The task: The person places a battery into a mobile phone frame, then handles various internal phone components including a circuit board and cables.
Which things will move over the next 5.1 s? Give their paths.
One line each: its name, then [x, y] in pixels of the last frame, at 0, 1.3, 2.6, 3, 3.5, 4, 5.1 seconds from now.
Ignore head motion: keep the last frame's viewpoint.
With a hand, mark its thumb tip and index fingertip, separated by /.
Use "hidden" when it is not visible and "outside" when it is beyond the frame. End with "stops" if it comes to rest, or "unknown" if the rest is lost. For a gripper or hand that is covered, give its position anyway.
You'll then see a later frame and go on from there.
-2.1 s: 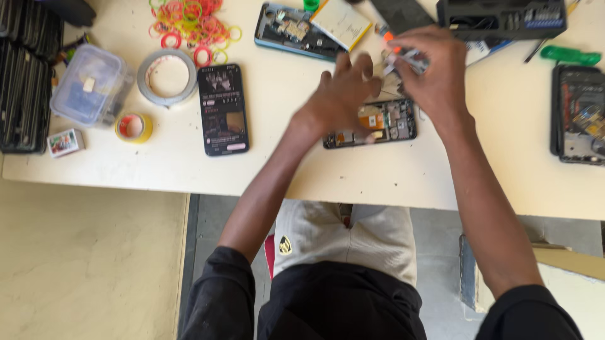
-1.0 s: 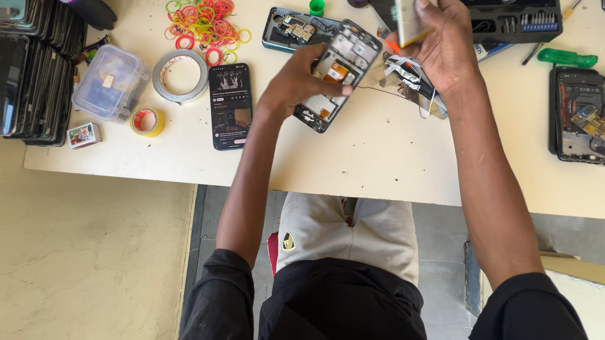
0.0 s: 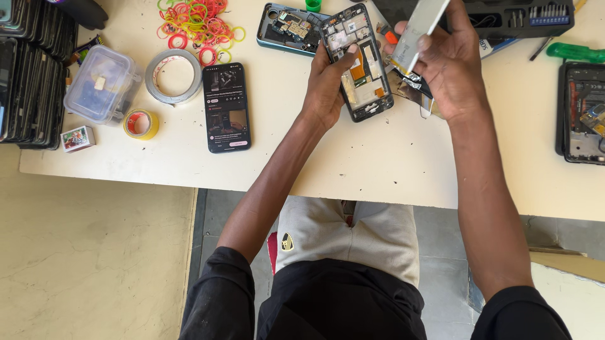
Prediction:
open black phone frame: [356, 62] [358, 63] [368, 70] [379, 71] [380, 80] [371, 62] [383, 83]
white and yellow phone battery: [420, 33] [363, 69] [367, 85] [375, 87] [378, 93] [369, 76] [379, 96]
left hand: [356, 51]/[348, 35] [330, 37]/[353, 31] [371, 69]/[361, 36] [379, 68]/[373, 48] [379, 80]/[379, 49] [372, 60]/[372, 38] [388, 70]/[388, 59]
right hand: [417, 46]/outside [341, 101]/[384, 32] [379, 78]/[379, 64] [383, 64]/[381, 52] [387, 88]/[386, 50] [373, 79]/[373, 47] [393, 66]/[392, 54]

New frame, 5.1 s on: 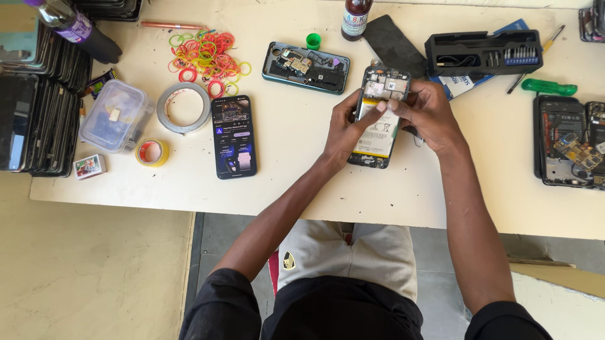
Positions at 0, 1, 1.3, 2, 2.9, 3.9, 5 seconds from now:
open black phone frame: [379, 118] [376, 104] [380, 164] [345, 169] [355, 162] [352, 166] [352, 166]
white and yellow phone battery: [376, 130] [384, 114] [391, 161] [353, 167] [361, 159] stops
teal phone back cover with parts: [306, 68] [306, 68] [306, 68] [302, 66] [317, 84] [321, 85] [328, 99]
left hand: [384, 108]/[383, 97] [297, 92]/[358, 94] [368, 94]/[404, 115] [377, 163]/[399, 156] [392, 149]/[399, 130] [316, 84]/[306, 67] [312, 113]/[303, 86]
right hand: [388, 104]/[387, 93] [390, 107]/[382, 83] [391, 155]/[379, 138] [334, 85]/[333, 67] [356, 87]/[352, 77] [335, 83]/[332, 78] [333, 104]/[336, 96]

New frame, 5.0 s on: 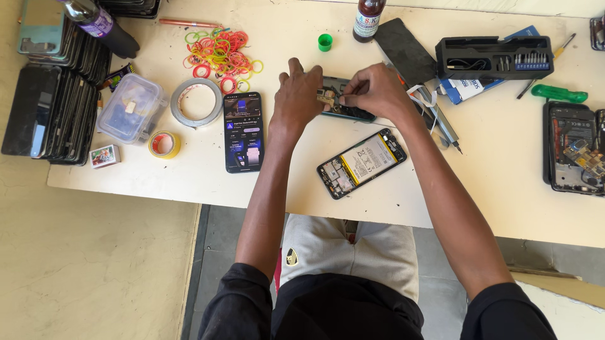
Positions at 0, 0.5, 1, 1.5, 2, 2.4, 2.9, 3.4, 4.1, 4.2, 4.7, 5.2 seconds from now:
small blue circuit board: [338, 100] [363, 79] [348, 73] [342, 81] [339, 80] [338, 80] [366, 73] [387, 76] stops
left hand: [324, 111]/[317, 85] [355, 73]/[358, 66] [340, 75]/[354, 68] [333, 82]/[342, 77] [332, 82]/[340, 77] [332, 83]/[339, 77] [366, 78]/[370, 63] [385, 78]/[390, 65] [385, 86]/[389, 75] [383, 83]/[386, 74] [388, 86]/[385, 76] [386, 84]/[388, 72]
right hand: [345, 103]/[348, 96] [371, 80]/[372, 74] [377, 100]/[363, 94] [372, 93]/[361, 86] [373, 98]/[368, 92] [367, 97]/[367, 93] [395, 81]/[397, 79] [400, 80]/[396, 86] [398, 82]/[392, 87] [398, 83]/[391, 84] [389, 91]/[393, 79] [398, 86]/[400, 77]

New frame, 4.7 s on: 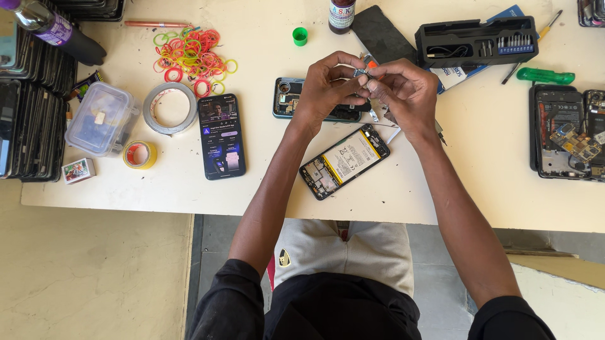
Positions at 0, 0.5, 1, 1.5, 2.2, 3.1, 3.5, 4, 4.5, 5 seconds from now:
right hand: [370, 84]/[373, 71] [379, 78]/[380, 69] [378, 80]/[380, 67] [376, 80]/[378, 73] [376, 82]/[377, 72] [383, 74]/[382, 73] [382, 76]/[386, 73] [378, 81]/[380, 75] [383, 75]/[382, 74] [377, 80]/[375, 69]

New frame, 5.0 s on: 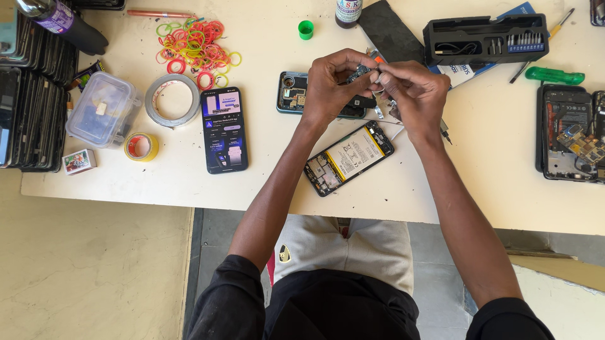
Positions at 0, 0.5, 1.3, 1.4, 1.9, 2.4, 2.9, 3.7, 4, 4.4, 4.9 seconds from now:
small blue circuit board: [360, 74] [360, 75] [361, 74] [370, 73] [382, 78] [381, 79] [379, 79] [378, 83] [377, 84] [379, 81] [378, 77]
right hand: [382, 76]/[381, 65] [386, 71]/[385, 67] [386, 71]/[386, 73] [388, 70]/[390, 72] [396, 66]/[401, 63] [389, 71]/[391, 70] [390, 68]/[390, 68] [384, 74]/[381, 74] [385, 75]/[381, 73] [389, 71]/[385, 71] [391, 69]/[391, 58]

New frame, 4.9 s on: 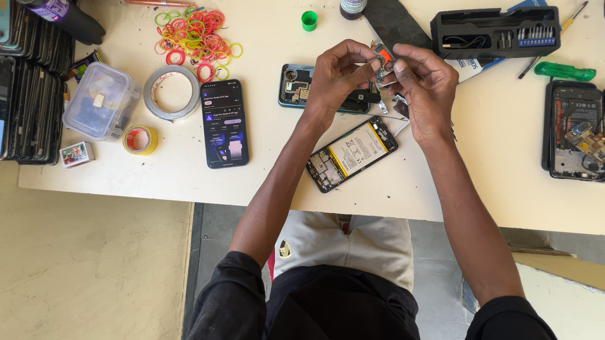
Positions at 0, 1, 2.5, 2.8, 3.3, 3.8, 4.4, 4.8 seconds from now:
left hand: [378, 66]/[373, 60] [381, 69]/[380, 60] [383, 69]/[384, 61] [383, 70]/[384, 64] [385, 71]/[386, 58] [387, 73]/[390, 65] stops
right hand: [397, 63]/[397, 51] [395, 65]/[394, 58] [388, 72]/[392, 67] [386, 76]/[389, 69] [399, 66]/[398, 68] [404, 64]/[402, 65] [400, 66]/[402, 58] [398, 68]/[399, 60]

